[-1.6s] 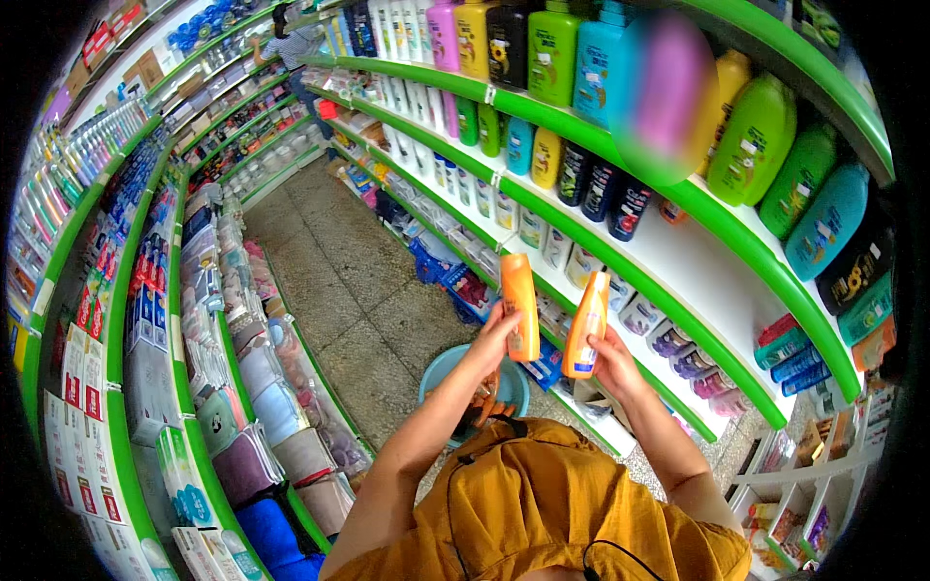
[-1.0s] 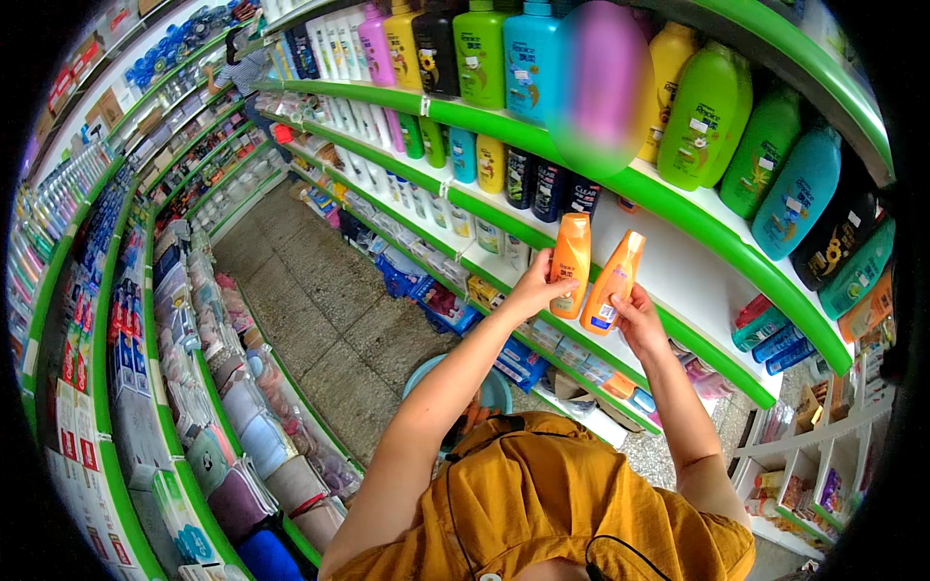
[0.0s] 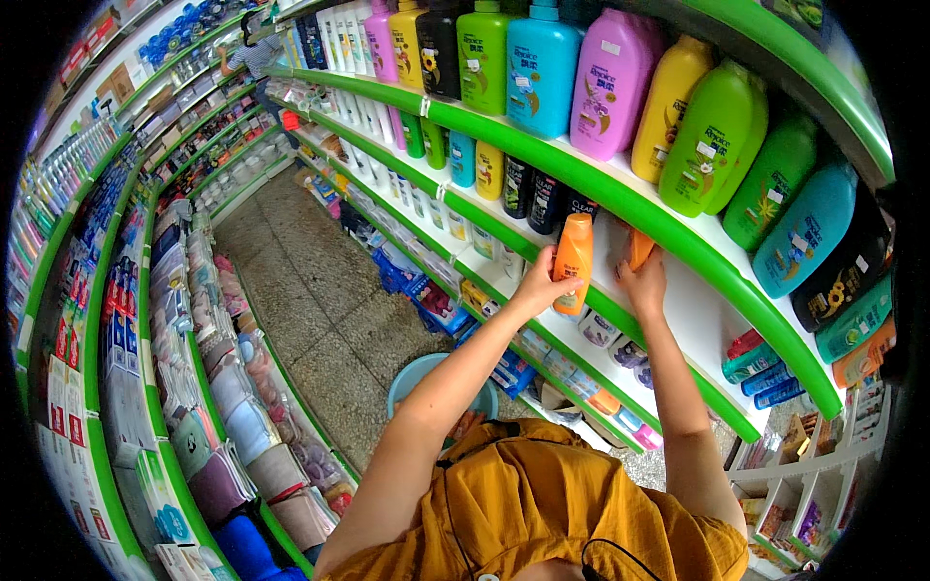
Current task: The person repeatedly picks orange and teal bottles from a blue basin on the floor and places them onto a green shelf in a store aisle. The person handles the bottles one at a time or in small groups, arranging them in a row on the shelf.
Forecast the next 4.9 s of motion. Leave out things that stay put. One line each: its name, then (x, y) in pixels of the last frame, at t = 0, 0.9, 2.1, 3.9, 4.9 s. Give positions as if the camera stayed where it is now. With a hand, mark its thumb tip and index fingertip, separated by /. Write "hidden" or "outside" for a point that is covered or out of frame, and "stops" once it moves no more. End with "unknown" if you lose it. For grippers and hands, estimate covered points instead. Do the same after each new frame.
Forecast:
orange shampoo bottle: (573, 263) (590, 263) (620, 239) hidden hidden
orange shampoo bottle: hidden hidden hidden (465, 404) (479, 432)
orange shampoo bottle: hidden hidden hidden (399, 400) (407, 419)
left hand: (580, 280)/(567, 250) (592, 282)/(581, 248) (597, 284)/(594, 261) (415, 493)/(413, 493) (415, 432)/(403, 432)
right hand: (626, 263)/(646, 243) (617, 233)/(622, 223) (624, 238)/(630, 223) (496, 461)/(498, 461) (484, 443)/(485, 441)

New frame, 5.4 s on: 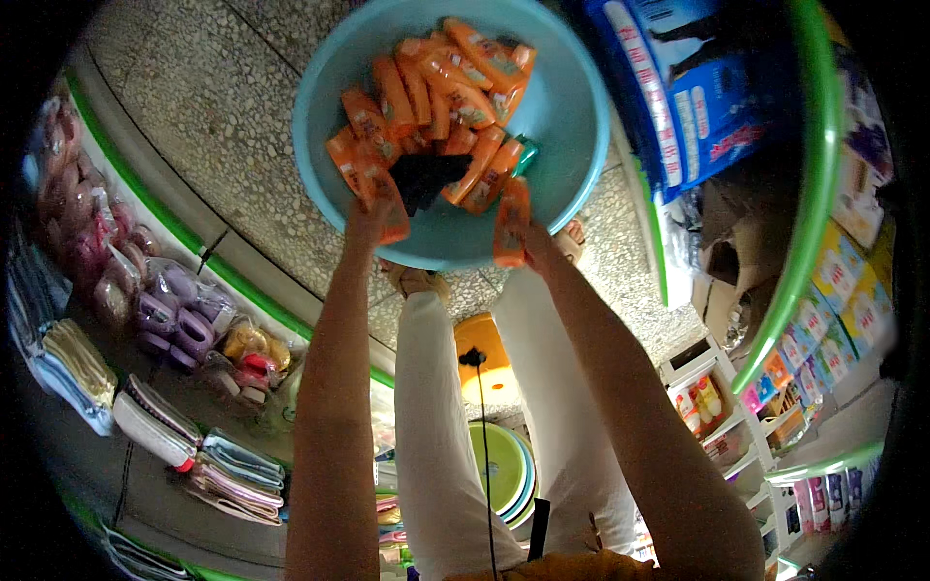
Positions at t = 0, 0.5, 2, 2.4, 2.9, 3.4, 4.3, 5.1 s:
orange shampoo bottle: (511, 221) (658, 478) hidden hidden hidden hidden hidden hidden
orange shampoo bottle: (381, 198) (508, 480) hidden hidden hidden hidden hidden hidden
left hand: (385, 194)/(372, 191) (479, 402)/(474, 342) unknown
right hand: (508, 219)/(505, 219) (621, 433)/(606, 371) unknown

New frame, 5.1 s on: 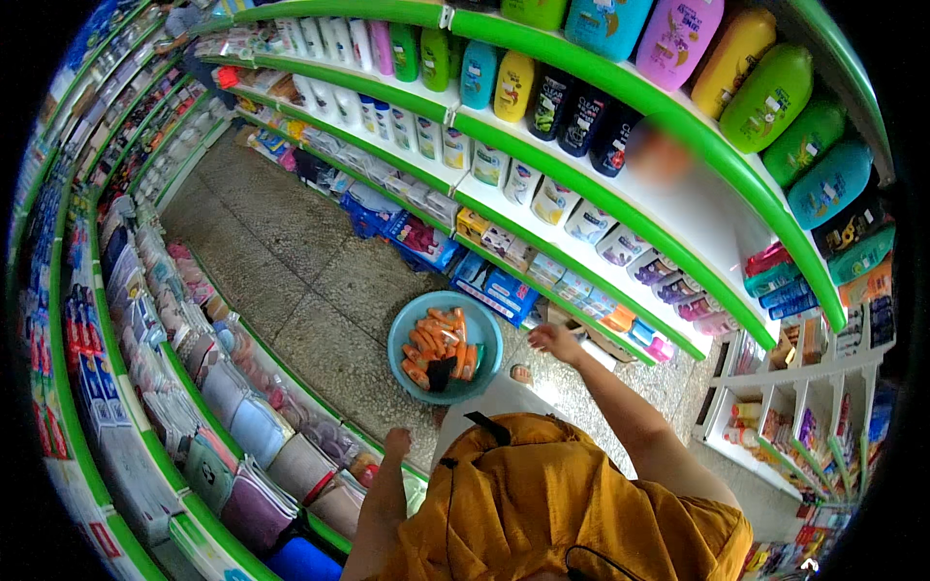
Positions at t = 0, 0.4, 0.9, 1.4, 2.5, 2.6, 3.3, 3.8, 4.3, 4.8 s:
orange shampoo bottle: (469, 363) (469, 363) (469, 363) (469, 363) (479, 358) (482, 355) (476, 331) (596, 307) (721, 225) (707, 201)
orange shampoo bottle: (459, 359) (459, 359) (459, 359) (459, 359) (470, 357) (472, 356) (462, 339) (566, 300) (675, 203) (677, 187)
orange shampoo bottle: hidden hidden hidden (449, 352) (466, 366) (466, 364) (450, 351) (534, 311) (635, 228) (637, 195)
left hand: (411, 433)/(409, 436) (430, 429)/(433, 433) (451, 412)/(448, 415) (452, 370)/(445, 368) (470, 370)/(463, 358) (472, 367)/(465, 356) (465, 355)/(448, 337) (560, 319)/(544, 283) (673, 198)/(651, 178) (677, 162)/(660, 140)
right hand: (536, 336)/(532, 337) (514, 384)/(515, 385) (504, 369)/(508, 367) (480, 370)/(489, 369) (474, 367)/(475, 363) (475, 367)/(477, 363) (473, 358)/(472, 343) (568, 325)/(577, 287) (687, 205)/(681, 187) (686, 167)/(678, 157)

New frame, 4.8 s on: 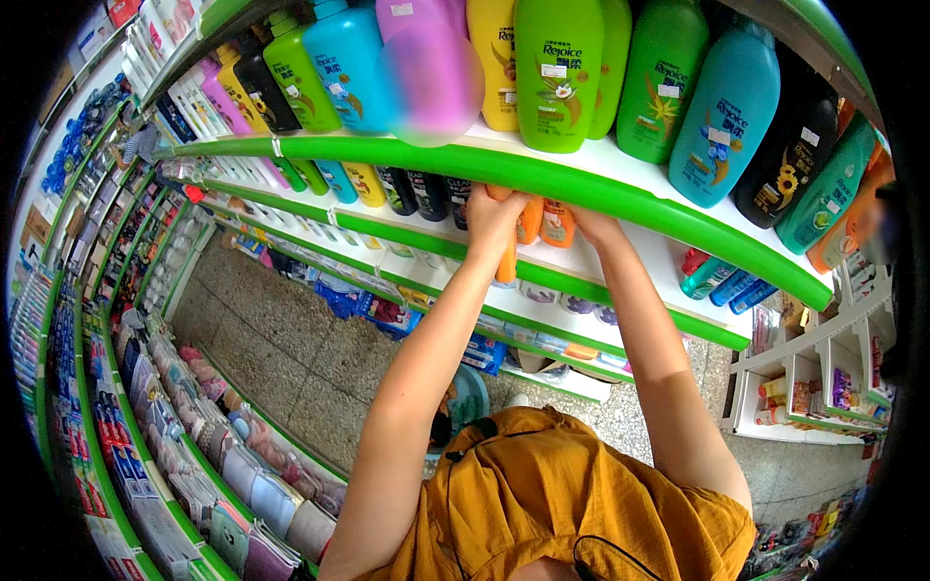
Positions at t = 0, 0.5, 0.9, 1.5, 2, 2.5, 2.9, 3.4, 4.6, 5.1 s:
orange shampoo bottle: (557, 222) (561, 218) (515, 205) (515, 205) (515, 205) (515, 205) (519, 212) (521, 208) (528, 201) (512, 195)
orange shampoo bottle: (529, 216) (533, 221) (525, 225) (564, 209) (556, 213) (556, 213) hidden hidden hidden hidden
orange shampoo bottle: (503, 237) (505, 241) (497, 242) (470, 258) (483, 265) (525, 259) (567, 230) (556, 226) (554, 211) (543, 204)
left hand: (531, 186)/(510, 168) (534, 191)/(510, 174) (526, 198)/(502, 182) (482, 214)/(466, 212) (467, 211)/(466, 211) (520, 230)/(515, 209) (524, 236)/(501, 210) (529, 220)/(494, 194) (534, 209)/(516, 184) (502, 274)/(493, 251)
right hand: (554, 183)/(552, 173) (553, 193)/(557, 179) (566, 219)/(578, 201) (530, 223)/(546, 201) (496, 310)/(513, 266) (521, 291)/(526, 265) (562, 239)/(578, 213) (557, 233)/(584, 205) (557, 215)/(562, 203) (572, 228)/(583, 204)

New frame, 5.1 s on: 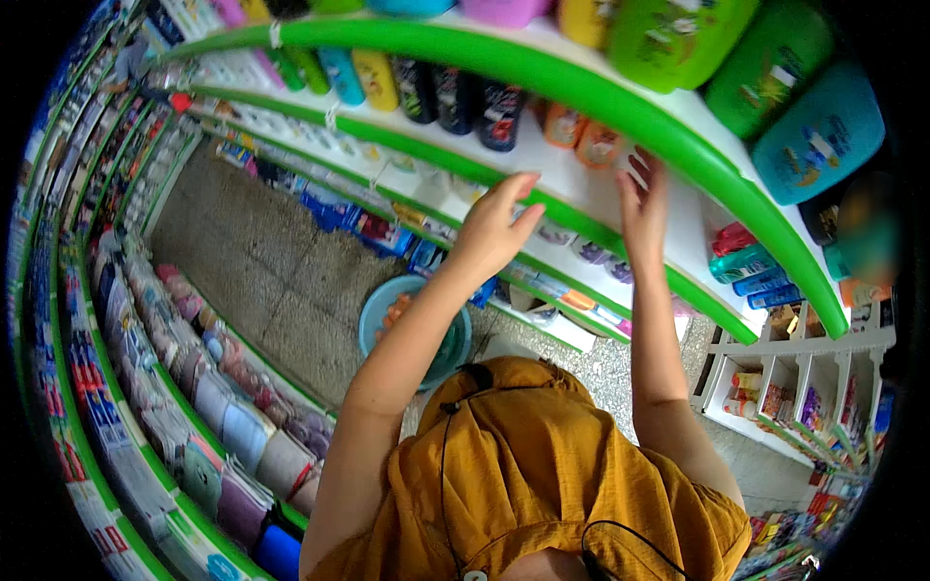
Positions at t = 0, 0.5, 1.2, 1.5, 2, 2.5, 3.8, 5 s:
orange shampoo bottle: hidden (392, 359) (392, 359) (393, 359) (402, 357) (404, 362) (425, 372) (440, 340)
orange shampoo bottle: hidden (395, 343) (395, 343) (395, 343) (395, 338) (402, 344) (426, 362) (449, 300)
pair of orange shampoo bottles: hidden hidden (391, 325) (391, 325) (391, 325) (391, 325) (409, 348) (490, 312)
left hand: (530, 207)/(523, 179) (389, 446)/(392, 448) (409, 379)/(407, 381) (404, 367)/(393, 372) (409, 359)/(404, 364) (409, 355)/(405, 359) (430, 369)/(429, 375) (453, 375)/(429, 312)
right hand: (620, 174)/(636, 151) (481, 374)/(482, 373) (454, 349)/(460, 348) (425, 347)/(431, 345) (404, 348)/(410, 343) (415, 353)/(420, 346) (431, 363)/(435, 352) (460, 386)/(493, 312)

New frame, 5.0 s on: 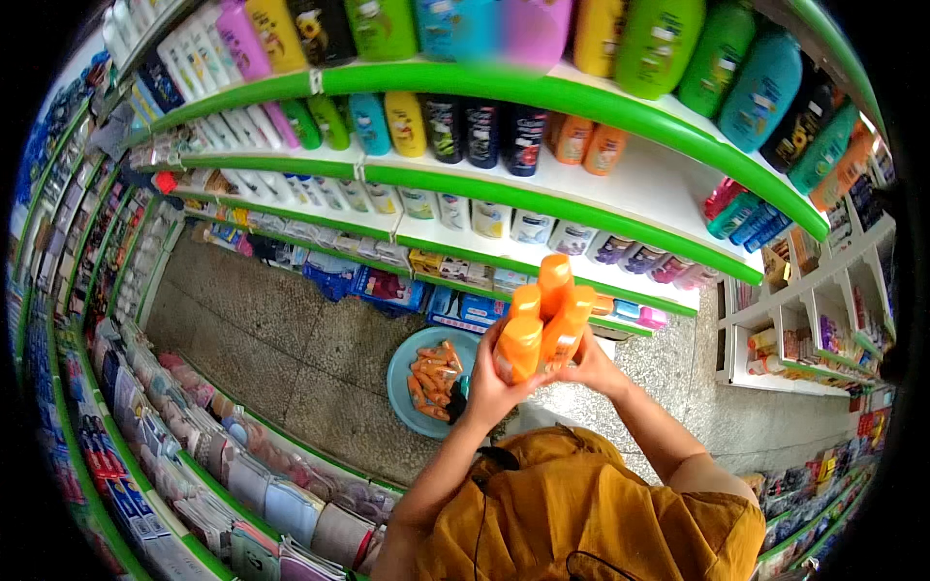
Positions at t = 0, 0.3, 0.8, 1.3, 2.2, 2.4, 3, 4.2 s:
orange shampoo bottle: (517, 350) (606, 261) (590, 204) (559, 189) (551, 209) (553, 210) (573, 213) (563, 208)
orange shampoo bottle: (525, 306) (618, 219) (609, 176) (584, 179) (573, 190) (576, 192) (596, 193) (634, 169)
pair of orange shampoo bottles: (561, 308) (646, 232) (648, 207) (653, 185) (630, 169) (629, 167) (639, 162) hidden
left hand: (536, 379)/(499, 329) (617, 295)/(582, 232) (612, 217)/(580, 188) (582, 197)/(550, 173) (576, 223)/(542, 189) (579, 223)/(544, 189) (597, 231)/(567, 196) (572, 220)/(554, 200)
right hand: (544, 387)/(553, 316) (619, 296)/(631, 234) (642, 237)/(636, 201) (646, 190)/(659, 163) (627, 171)/(627, 152) (626, 162)/(624, 143) (624, 221)/(623, 191) (630, 164)/(635, 156)

